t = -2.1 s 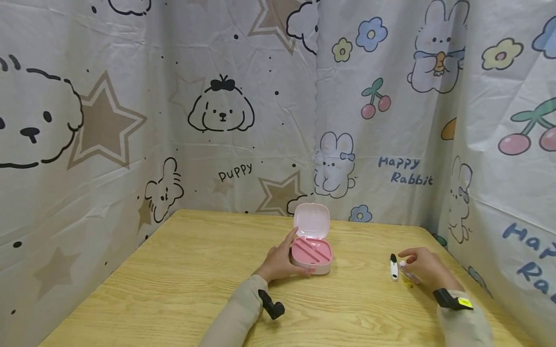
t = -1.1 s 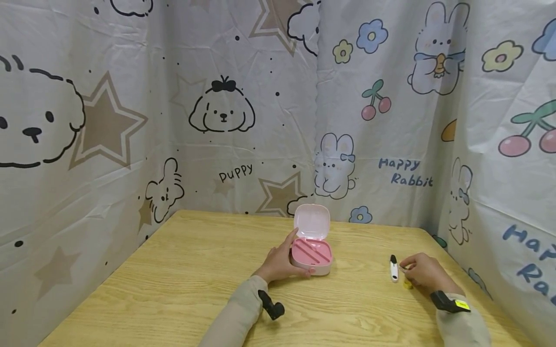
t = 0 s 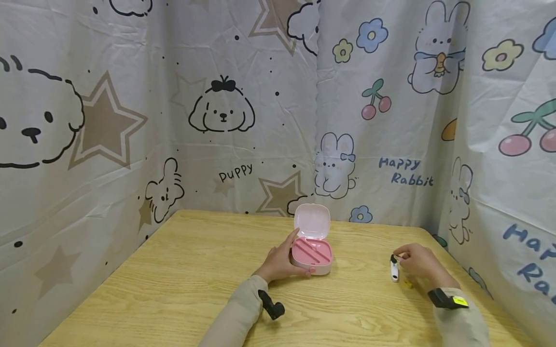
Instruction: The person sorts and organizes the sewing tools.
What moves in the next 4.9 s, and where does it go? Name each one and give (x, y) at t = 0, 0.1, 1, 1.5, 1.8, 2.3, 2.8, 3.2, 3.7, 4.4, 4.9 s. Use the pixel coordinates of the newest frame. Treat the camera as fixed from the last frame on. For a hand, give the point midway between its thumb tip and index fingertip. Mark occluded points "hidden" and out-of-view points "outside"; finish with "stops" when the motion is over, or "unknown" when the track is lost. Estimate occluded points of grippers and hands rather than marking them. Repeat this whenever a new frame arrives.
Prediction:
small white and pink seam ripper: (400, 259) (399, 257) (381, 248) (372, 244) (365, 243) (335, 245) (314, 243) (308, 244) (303, 245) stops
right hand: (395, 255) (393, 254) (374, 246) (366, 241) (358, 240) (330, 242) (311, 242) (305, 243) (299, 245) (295, 247) (295, 247)

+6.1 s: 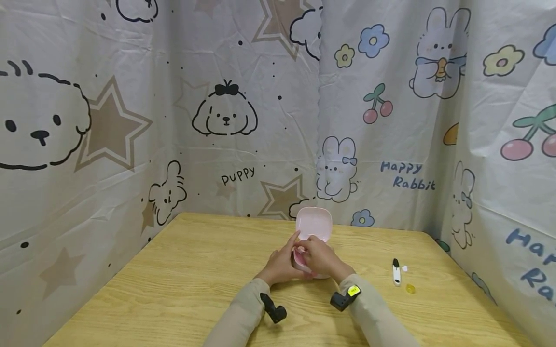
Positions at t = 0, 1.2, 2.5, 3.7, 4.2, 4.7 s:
right hand: (297, 247) (314, 246) (377, 255) (400, 283) stops

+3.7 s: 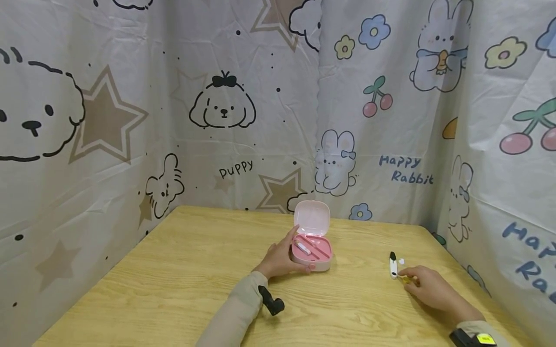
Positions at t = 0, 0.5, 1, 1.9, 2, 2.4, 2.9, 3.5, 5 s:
small yellow needle threader: (406, 280) (406, 279) (406, 279) (410, 275) (409, 274) (407, 272) (397, 266) (387, 265) (348, 251)
right hand: (396, 276) (398, 277) (397, 276) (399, 271) (398, 270) (394, 266) (388, 262) (379, 262) (341, 248)

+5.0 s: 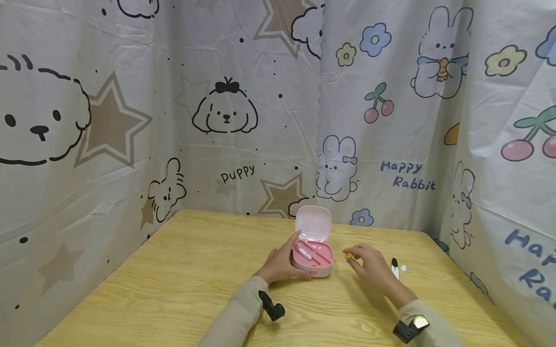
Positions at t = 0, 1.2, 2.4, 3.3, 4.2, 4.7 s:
small yellow needle threader: (349, 256) (313, 257) stops
right hand: (342, 253) (308, 257) stops

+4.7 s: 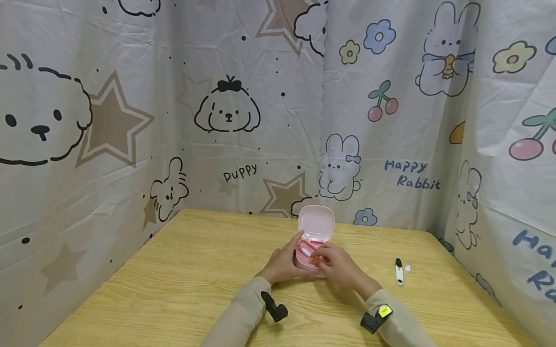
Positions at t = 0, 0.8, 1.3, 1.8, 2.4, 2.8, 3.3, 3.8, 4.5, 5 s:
right hand: (312, 258) (321, 248) (325, 244) (327, 244) (331, 242) (333, 241) (336, 240) (338, 239) (343, 239) (346, 238)

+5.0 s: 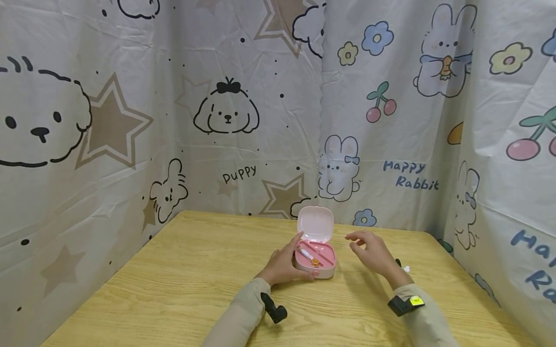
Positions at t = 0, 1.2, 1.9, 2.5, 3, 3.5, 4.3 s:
right hand: (345, 238) (354, 238) (362, 237) (373, 238) (382, 242) (390, 248) (394, 263)

